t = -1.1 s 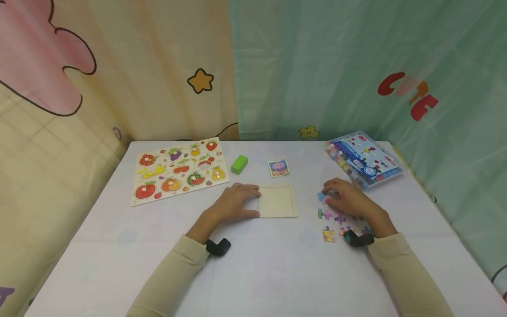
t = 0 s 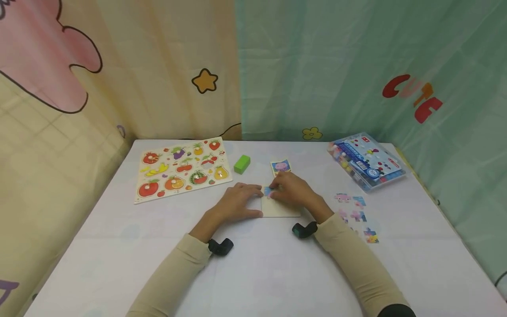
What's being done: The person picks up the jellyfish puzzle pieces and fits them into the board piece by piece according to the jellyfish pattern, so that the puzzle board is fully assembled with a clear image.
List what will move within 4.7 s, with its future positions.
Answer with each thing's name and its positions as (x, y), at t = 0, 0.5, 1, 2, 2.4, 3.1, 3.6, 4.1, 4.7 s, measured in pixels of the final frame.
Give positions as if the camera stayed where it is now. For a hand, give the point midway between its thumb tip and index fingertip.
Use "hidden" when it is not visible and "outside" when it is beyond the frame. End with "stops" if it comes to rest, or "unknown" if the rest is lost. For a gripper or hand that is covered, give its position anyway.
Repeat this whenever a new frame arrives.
pink jellyfish head puzzle piece: (342, 198) (342, 198) (342, 198) (342, 198) (341, 197) (291, 189) (276, 190) stops
right hand: (269, 193) (269, 193) (268, 192) (341, 196) (345, 200) (293, 191) (279, 192) stops

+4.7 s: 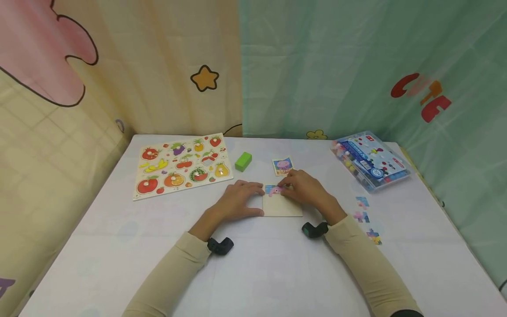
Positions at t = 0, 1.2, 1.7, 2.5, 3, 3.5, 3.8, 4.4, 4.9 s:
light blue corner puzzle piece: (362, 202) hidden (365, 202) (354, 196) (293, 190) stops
right hand: (279, 191) (343, 198) (367, 204) (355, 199) (295, 193) (292, 191) (291, 191) (296, 190) (335, 220)

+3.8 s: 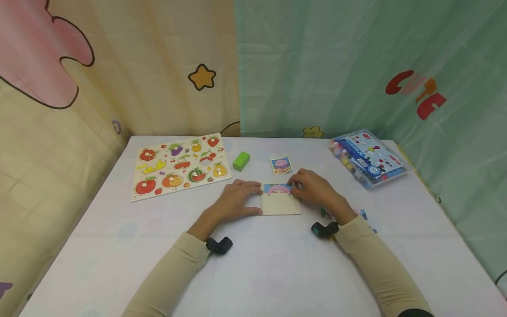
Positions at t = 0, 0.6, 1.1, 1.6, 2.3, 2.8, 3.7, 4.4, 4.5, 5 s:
green and pink edge puzzle piece: (325, 212) (325, 212) (327, 212) (326, 212) (283, 199) (270, 196) stops
right hand: (289, 190) (294, 189) (333, 217) (331, 217) (287, 201) (272, 199) (269, 198) (269, 197) stops

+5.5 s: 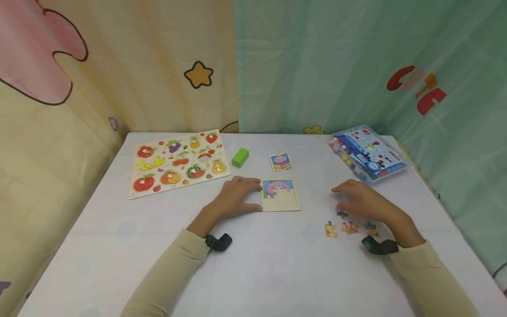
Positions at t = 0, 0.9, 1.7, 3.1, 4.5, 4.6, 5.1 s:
pink jellyfish body puzzle piece: (342, 212) (342, 207) (276, 193) stops
pink and blue edge puzzle piece: (359, 210) (359, 210) (359, 210) (359, 210) (359, 210) (358, 210) (348, 201)
right hand: (333, 201) (346, 211) (281, 193) (278, 194) (365, 212) (365, 212) (352, 204)

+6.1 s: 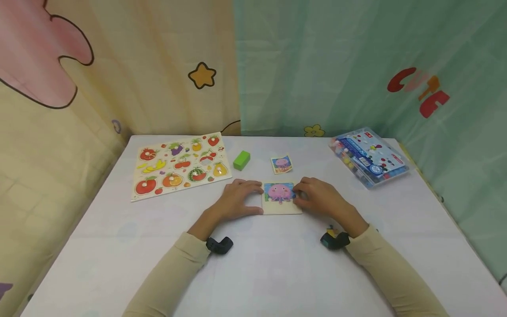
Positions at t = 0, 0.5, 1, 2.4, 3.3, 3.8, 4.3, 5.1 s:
yellow and orange corner puzzle piece: (333, 232) (333, 232) hidden (307, 215) (270, 205) stops
right hand: (293, 199) (293, 199) (297, 194) (311, 219) (269, 205) (270, 206) (298, 202) (352, 232)

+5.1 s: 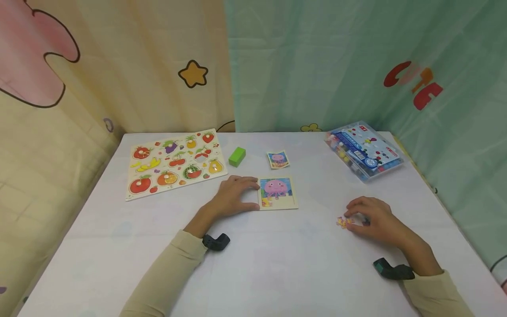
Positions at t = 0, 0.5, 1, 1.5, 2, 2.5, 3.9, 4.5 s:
orange and pink edge puzzle piece: (344, 223) (302, 206) (275, 201) stops
blue and yellow corner puzzle piece: (369, 226) (369, 226) (369, 226) (369, 226) (369, 226) hidden (368, 226) (299, 200)
right hand: (347, 225) (305, 207) (279, 203) (278, 203) (280, 200) (351, 215) (371, 231) (302, 204)

